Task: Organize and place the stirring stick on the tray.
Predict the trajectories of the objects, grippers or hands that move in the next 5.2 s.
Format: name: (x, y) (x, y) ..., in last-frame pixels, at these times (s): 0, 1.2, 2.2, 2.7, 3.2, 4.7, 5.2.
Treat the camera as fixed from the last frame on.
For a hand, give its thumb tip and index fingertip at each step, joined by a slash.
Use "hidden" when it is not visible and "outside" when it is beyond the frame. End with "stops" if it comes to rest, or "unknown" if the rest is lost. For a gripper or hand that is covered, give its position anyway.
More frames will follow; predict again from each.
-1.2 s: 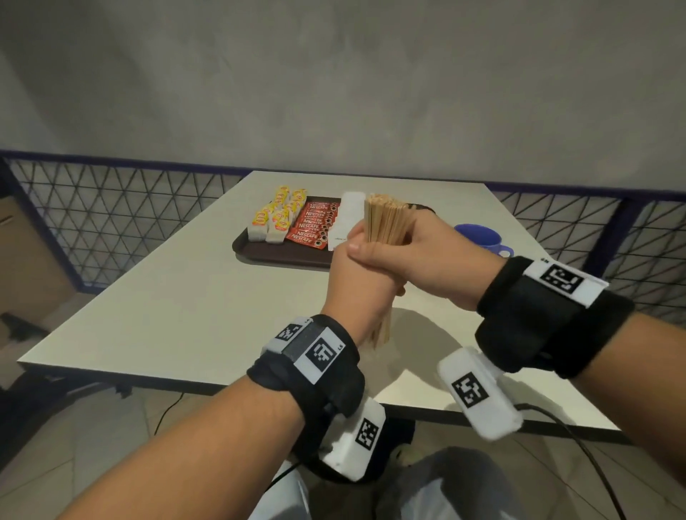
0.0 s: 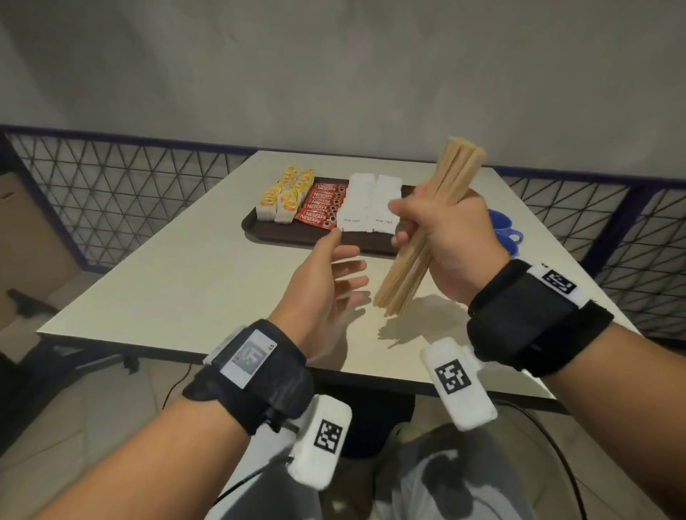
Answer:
bundle of wooden stirring sticks: (429, 227) (396, 183) (391, 273) (397, 282) (394, 291) (432, 189) (426, 200)
right hand: (391, 203)/(406, 205) (322, 242)/(342, 244) unknown

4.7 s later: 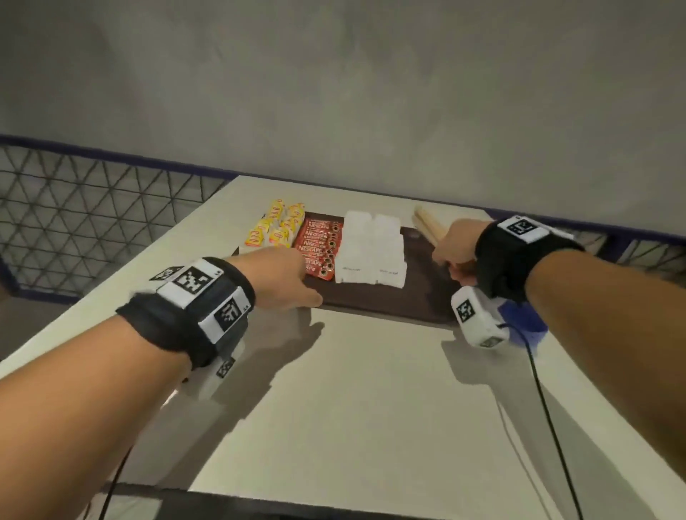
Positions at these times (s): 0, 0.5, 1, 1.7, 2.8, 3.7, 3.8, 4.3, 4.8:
bundle of wooden stirring sticks: (443, 238) (433, 249) (422, 252) (371, 206) stops
dark brown serving tray: (354, 268) (354, 268) (354, 268) (354, 268) (334, 241) (316, 203) (316, 203) (316, 203) (332, 204)
left hand: (322, 295)/(293, 298) (293, 296)/(280, 299) (300, 299)/(288, 298) (292, 300)/(290, 300) (269, 277)/(254, 277) (271, 228)/(254, 228) (267, 226)/(251, 230) (270, 226)/(253, 222) (365, 268)/(347, 251)
right hand: (444, 259)/(447, 267) (423, 267)/(427, 262) (409, 260)/(428, 260) (427, 285)/(432, 292) (408, 278)/(405, 279) (364, 235)/(370, 240) (364, 240)/(371, 242) (363, 240)/(371, 243) (469, 235)/(461, 228)

